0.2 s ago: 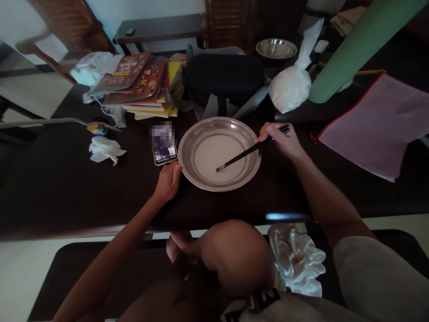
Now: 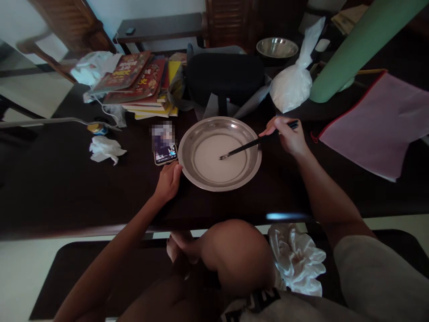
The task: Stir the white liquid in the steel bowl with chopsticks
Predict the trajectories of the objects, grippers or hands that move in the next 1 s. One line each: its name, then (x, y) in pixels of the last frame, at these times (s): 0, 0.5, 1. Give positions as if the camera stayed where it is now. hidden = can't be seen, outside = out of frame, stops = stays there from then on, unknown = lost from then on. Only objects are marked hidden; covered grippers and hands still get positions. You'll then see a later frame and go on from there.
pair of black chopsticks: (258, 140) (259, 145) (254, 148)

